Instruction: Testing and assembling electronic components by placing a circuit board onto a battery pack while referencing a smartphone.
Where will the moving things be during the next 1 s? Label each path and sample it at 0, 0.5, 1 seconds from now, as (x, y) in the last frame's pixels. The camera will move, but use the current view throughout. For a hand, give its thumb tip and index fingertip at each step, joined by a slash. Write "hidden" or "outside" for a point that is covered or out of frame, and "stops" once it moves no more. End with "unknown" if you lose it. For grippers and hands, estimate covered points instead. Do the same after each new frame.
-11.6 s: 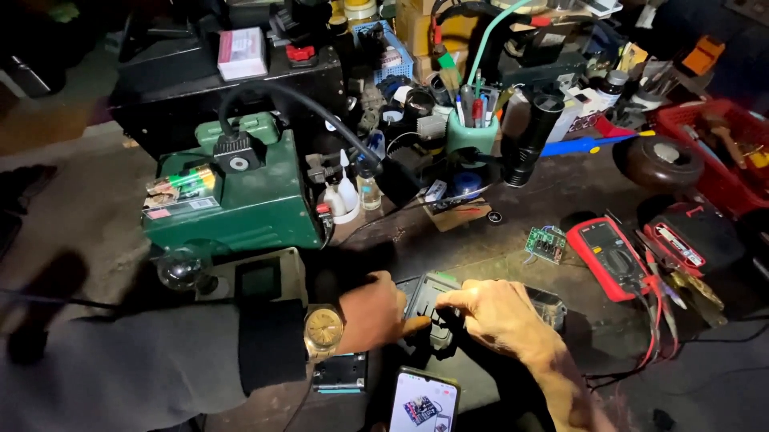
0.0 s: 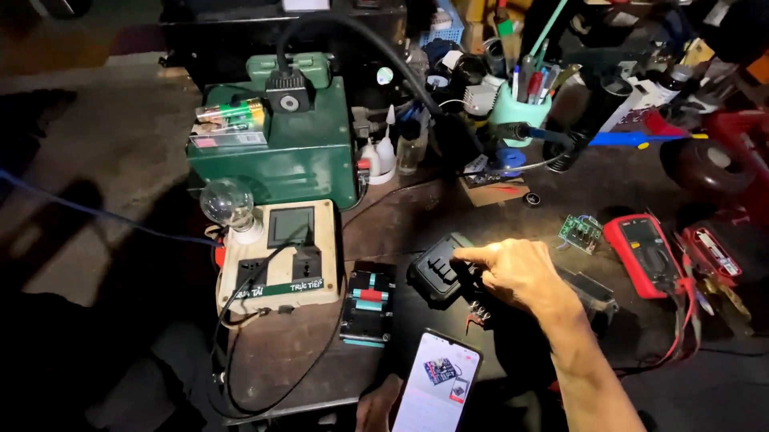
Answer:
black battery pack cover: (441, 270) (445, 268) (456, 270)
right hand: (498, 271)/(456, 253) (510, 288)/(464, 254) (581, 372)/(562, 341)

